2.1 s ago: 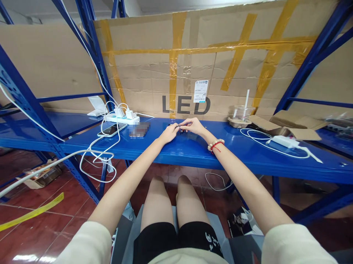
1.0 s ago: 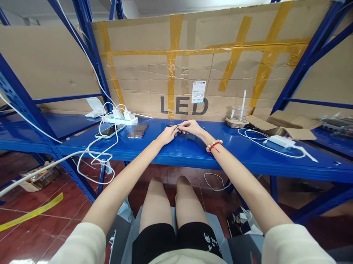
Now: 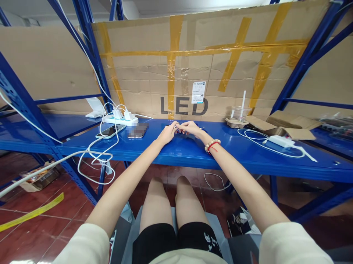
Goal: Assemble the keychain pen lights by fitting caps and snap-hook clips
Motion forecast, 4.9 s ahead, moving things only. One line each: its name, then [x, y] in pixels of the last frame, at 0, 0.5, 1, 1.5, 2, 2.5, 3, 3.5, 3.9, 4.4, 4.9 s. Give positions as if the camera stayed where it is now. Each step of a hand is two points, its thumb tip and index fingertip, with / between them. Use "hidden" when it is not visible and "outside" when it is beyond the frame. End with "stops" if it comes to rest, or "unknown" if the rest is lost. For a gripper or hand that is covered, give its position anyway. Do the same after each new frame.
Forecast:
dark keychain pen light: [178, 126] [194, 119] [196, 120] [197, 120] [192, 123] [194, 125] [196, 127] [192, 129] [195, 127] [195, 129] hidden
left hand: [178, 127]/[181, 127] [172, 123]/[174, 125] [170, 120]/[170, 128] [165, 121]/[166, 121] [165, 122]/[167, 127] [164, 122]/[167, 129] [164, 122]/[168, 130] unknown
right hand: [175, 126]/[179, 131] [194, 110]/[190, 118] [196, 110]/[192, 118] [198, 111]/[194, 118] [192, 117]/[189, 123] unknown

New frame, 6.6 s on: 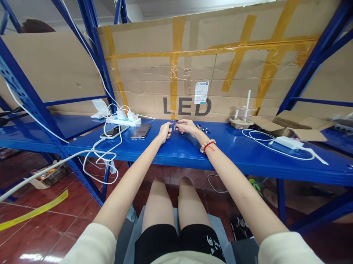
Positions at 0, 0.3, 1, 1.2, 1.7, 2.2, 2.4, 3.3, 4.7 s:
small pen light body: [170, 125] [170, 125] [174, 132] [174, 131] [172, 126] stops
left hand: [172, 123]/[172, 125] [171, 123]/[174, 125] [180, 131]/[174, 135] [180, 130]/[173, 135] [177, 125]/[174, 126] [175, 123]/[175, 126] [174, 121]/[173, 128] [171, 120]/[172, 126] [176, 122]/[177, 125]

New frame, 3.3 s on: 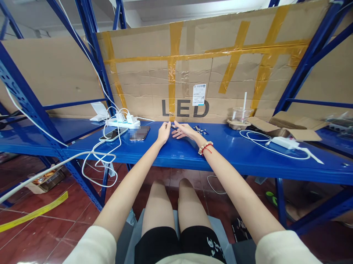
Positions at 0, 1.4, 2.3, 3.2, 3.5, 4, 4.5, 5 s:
right hand: [174, 121]/[172, 127] [175, 124]/[174, 121] [171, 128]/[169, 130] [174, 128]/[175, 132] [175, 124]/[173, 126] [176, 122]/[172, 124] [171, 134]/[170, 136] [174, 125]/[173, 126]

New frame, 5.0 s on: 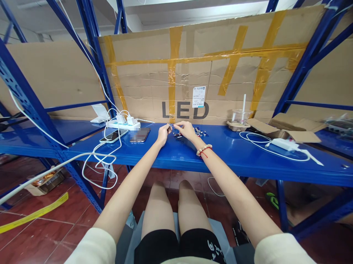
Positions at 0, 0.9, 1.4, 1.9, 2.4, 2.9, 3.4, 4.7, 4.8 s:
left hand: [168, 123]/[171, 129] [169, 123]/[172, 130] [170, 124]/[173, 127] [171, 125]/[173, 128] [175, 127]/[175, 127] stops

